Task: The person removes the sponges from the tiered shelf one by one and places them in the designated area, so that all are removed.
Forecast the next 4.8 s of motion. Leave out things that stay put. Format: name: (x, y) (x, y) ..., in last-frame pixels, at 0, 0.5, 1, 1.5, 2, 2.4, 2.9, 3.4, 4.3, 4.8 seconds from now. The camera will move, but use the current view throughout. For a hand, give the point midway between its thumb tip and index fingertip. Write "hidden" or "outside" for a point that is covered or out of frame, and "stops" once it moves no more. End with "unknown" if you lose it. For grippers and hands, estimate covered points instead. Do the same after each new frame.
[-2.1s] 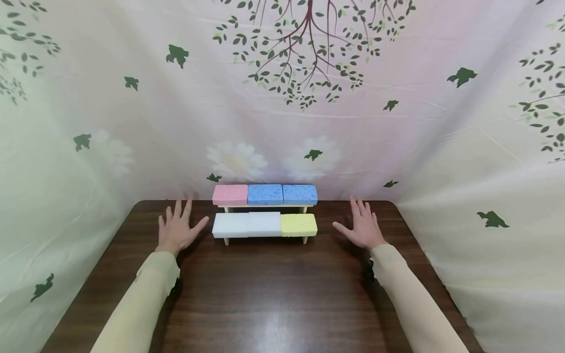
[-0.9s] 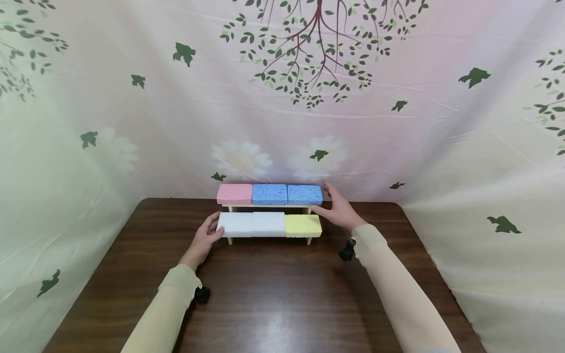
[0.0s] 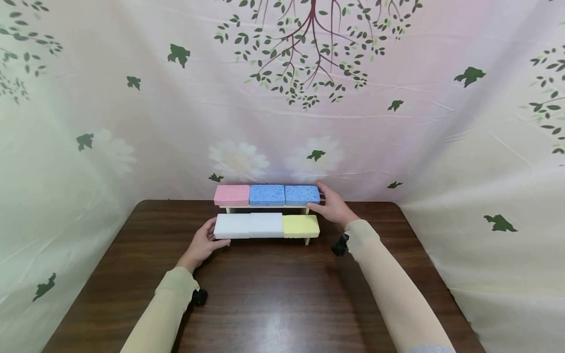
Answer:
blue sponge: (302, 194) (303, 194) (314, 195) (328, 194) (341, 200) (341, 210) (335, 223) (332, 226) (331, 227) (325, 223)
right hand: (316, 193) (317, 193) (328, 195) (343, 193) (356, 201) (355, 211) (350, 221) (346, 226) (347, 223) (341, 215)

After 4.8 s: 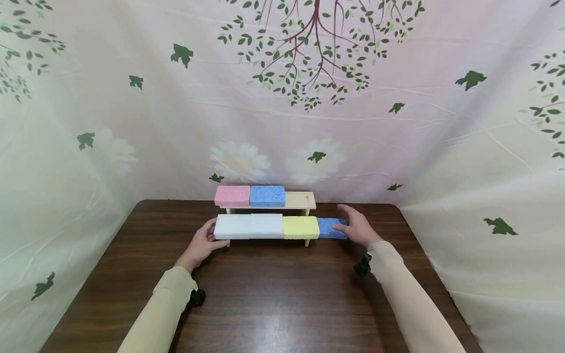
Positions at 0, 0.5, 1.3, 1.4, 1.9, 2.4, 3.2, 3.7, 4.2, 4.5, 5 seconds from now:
blue sponge: (267, 195) (267, 195) (267, 195) (267, 195) (267, 195) (267, 195) (268, 196) (269, 195) (273, 196) (277, 196) (284, 196)
right hand: (341, 216) (324, 205) (298, 198) (296, 198) (287, 195) (282, 194) (283, 195) (285, 195) (288, 195) (293, 196) (301, 196)

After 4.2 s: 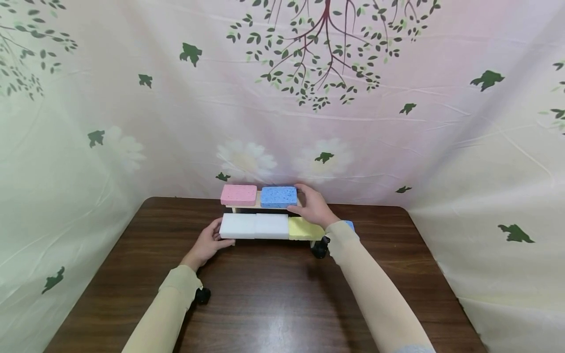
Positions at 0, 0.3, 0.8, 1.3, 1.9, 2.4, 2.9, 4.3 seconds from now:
blue sponge: (279, 196) (283, 196) (290, 196) (301, 196) (313, 197) (323, 197) (334, 199) (357, 213)
right hand: (295, 196) (299, 196) (307, 196) (317, 198) (330, 200) (340, 198) (351, 199) (376, 214)

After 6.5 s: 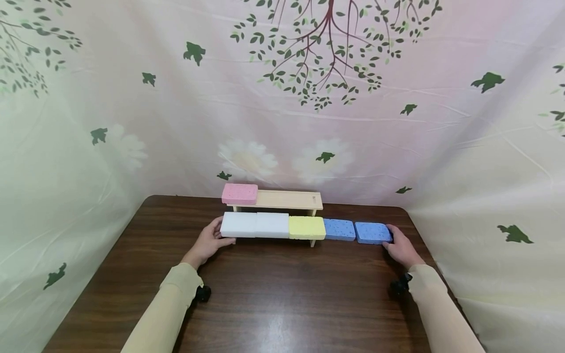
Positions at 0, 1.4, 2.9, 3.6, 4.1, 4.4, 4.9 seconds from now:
right hand: (393, 236) (386, 230) (321, 198) (289, 192) (277, 193) (270, 192) (256, 193)

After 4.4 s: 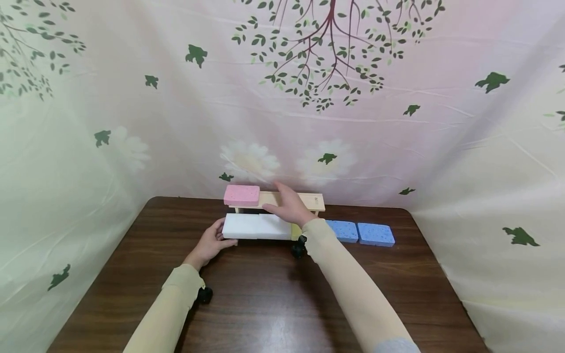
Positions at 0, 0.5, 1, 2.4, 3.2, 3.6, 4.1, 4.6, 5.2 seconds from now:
pink sponge: (242, 195) (242, 195) (241, 195) (245, 194) (255, 195) (264, 196) (277, 198) (288, 200) (302, 202)
right hand: (272, 193) (258, 195) (257, 194) (258, 195) (270, 194) (278, 196) (292, 199) (305, 200) (318, 205)

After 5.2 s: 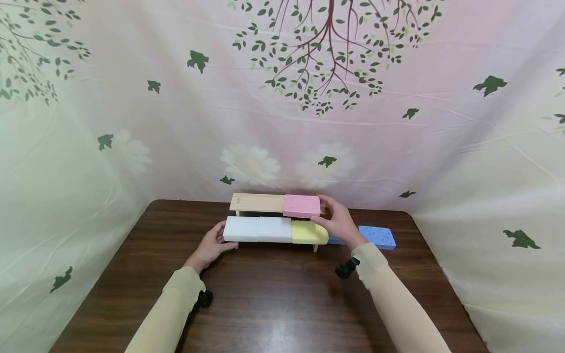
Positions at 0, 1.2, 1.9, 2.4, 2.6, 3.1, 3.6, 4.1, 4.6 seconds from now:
pink sponge: (302, 205) (327, 217) (340, 229) (349, 235) (351, 238) (353, 249) (346, 259) stops
right hand: (318, 207) (344, 220) (358, 232) (367, 239) (370, 242) (371, 252) (364, 260) stops

